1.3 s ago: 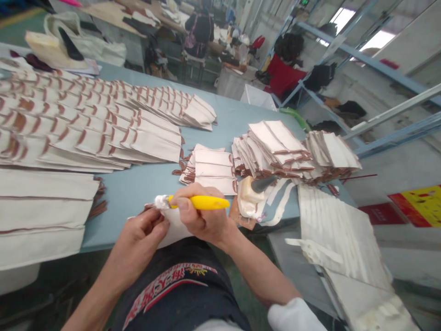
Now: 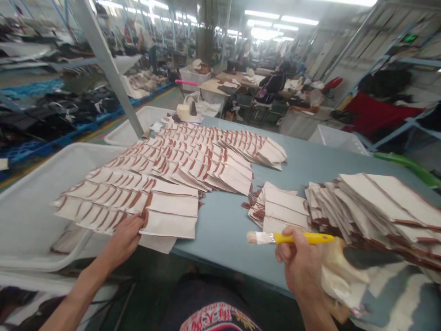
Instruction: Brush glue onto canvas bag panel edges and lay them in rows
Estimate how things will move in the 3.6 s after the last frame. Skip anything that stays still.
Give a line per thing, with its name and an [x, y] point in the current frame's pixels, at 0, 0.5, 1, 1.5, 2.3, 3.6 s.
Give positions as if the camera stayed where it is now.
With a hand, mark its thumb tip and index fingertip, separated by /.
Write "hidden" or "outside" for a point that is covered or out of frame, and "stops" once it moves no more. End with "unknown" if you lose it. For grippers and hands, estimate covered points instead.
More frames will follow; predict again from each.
yellow-handled glue brush: [288, 238] [278, 240] [336, 267] outside [430, 322] [297, 250]
cream canvas bag panel with brown trim: [285, 210] [285, 210] [285, 210] [287, 207] [297, 219] [260, 249]
left hand: [140, 230]/[147, 227] [119, 231]/[129, 214] unknown
right hand: [293, 223]/[284, 235] [284, 227]/[274, 238] [350, 258]/[330, 265] outside [416, 301]/[384, 287] [283, 252]/[275, 253]

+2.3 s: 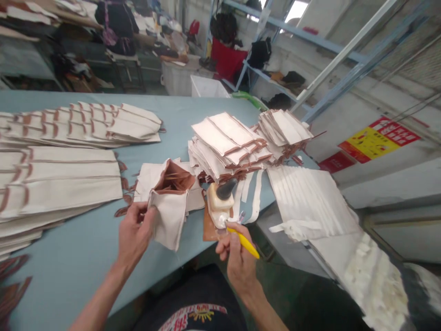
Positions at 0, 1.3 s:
yellow-handled glue brush: [240, 239] [125, 284]
cream canvas bag panel with brown trim: [169, 204] outside
left hand: [154, 206]/[153, 208] outside/[60, 327]
right hand: [231, 231]/[222, 229] [92, 320]/[100, 315]

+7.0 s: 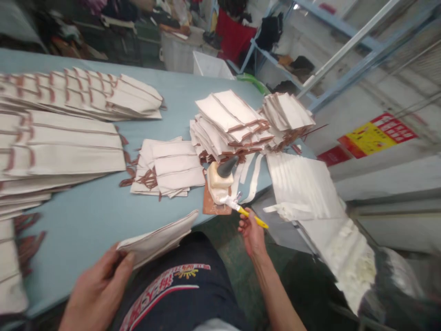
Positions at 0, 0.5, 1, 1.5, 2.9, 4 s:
yellow-handled glue brush: [245, 212] [163, 242] [125, 259] [144, 250] [128, 248] [122, 235]
cream canvas bag panel with brown trim: hidden [107, 264] [63, 288] [96, 254] [103, 239] [96, 234]
right hand: [247, 210]/[244, 211] [172, 214]/[176, 228] [126, 225]/[139, 243] [141, 218]/[157, 236] [128, 209]/[148, 229] [121, 201]/[142, 221]

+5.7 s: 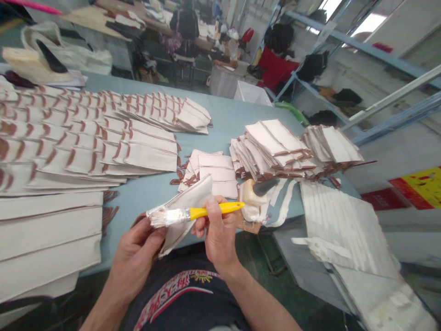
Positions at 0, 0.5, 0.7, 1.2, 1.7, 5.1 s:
yellow-handled glue brush: [196, 212] [206, 203] [199, 186] [210, 174] [206, 228] [194, 223]
cream canvas bag panel with brown trim: [183, 211] [179, 222] [175, 229] [185, 219] [172, 235] [166, 240]
left hand: [168, 224]/[171, 223] [170, 227]/[170, 225] [170, 229]/[167, 228] [170, 244]/[170, 256] [165, 244]/[171, 250] [160, 241]/[158, 232]
right hand: [211, 192]/[208, 210] [214, 187]/[210, 201] [195, 183]/[191, 184] [211, 166]/[205, 170] [215, 207]/[209, 223] [198, 225]/[187, 225]

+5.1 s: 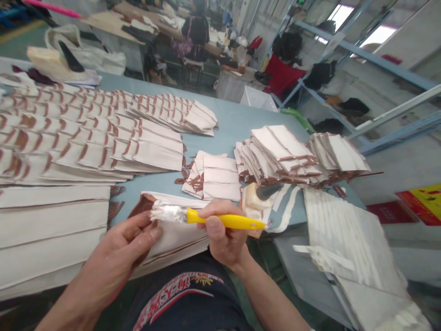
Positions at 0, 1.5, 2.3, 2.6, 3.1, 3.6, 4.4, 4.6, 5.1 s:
yellow-handled glue brush: [203, 218] [208, 187] [225, 217] [220, 214] [218, 219] [218, 220] [223, 233] [232, 215] [229, 190]
cream canvas bag panel with brown trim: [172, 234] [189, 226] [181, 238] [183, 230] [183, 225] [181, 224] [196, 252] [196, 250] [202, 234]
left hand: [168, 235]/[164, 227] [187, 225]/[186, 223] [182, 238]/[183, 247] [179, 235]/[180, 246] [178, 231]/[181, 238] [179, 230]/[182, 229] [187, 249]/[184, 231] [186, 248]/[184, 233] [173, 241]/[179, 227]
right hand: [208, 220]/[196, 220] [206, 187]/[197, 183] [235, 201]/[220, 217] [231, 198]/[217, 215] [229, 203]/[216, 217] [229, 205]/[215, 221] [226, 225]/[212, 228] [233, 218]/[218, 215] [227, 186]/[217, 185]

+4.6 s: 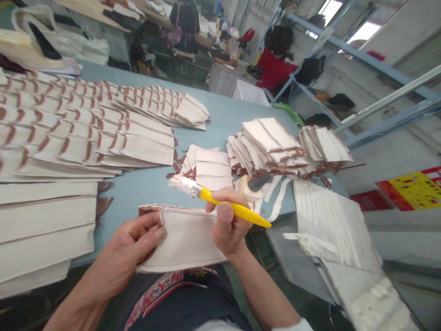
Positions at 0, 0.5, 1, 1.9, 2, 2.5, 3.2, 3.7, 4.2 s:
yellow-handled glue brush: [217, 200] [216, 179] [222, 169] [219, 206] [213, 209] [206, 213] [198, 207] [197, 204] [211, 231]
cream canvas bag panel with brown trim: [185, 239] [190, 223] [194, 209] [183, 224] [181, 225] [178, 229] [178, 227] [178, 232] [205, 217]
left hand: [173, 237]/[172, 224] [160, 231]/[168, 219] [180, 231]/[185, 228] [176, 233]/[170, 239] [175, 231]/[166, 237] [167, 218]/[169, 221] [170, 220]/[173, 218] [169, 236]/[173, 235] [175, 229]/[170, 265]
right hand: [217, 203]/[203, 202] [214, 175]/[205, 176] [223, 163]/[214, 166] [227, 191]/[216, 208] [223, 192]/[212, 208] [203, 209]/[193, 212] [203, 202]/[193, 208] [198, 206]/[189, 204] [193, 280]/[194, 246]

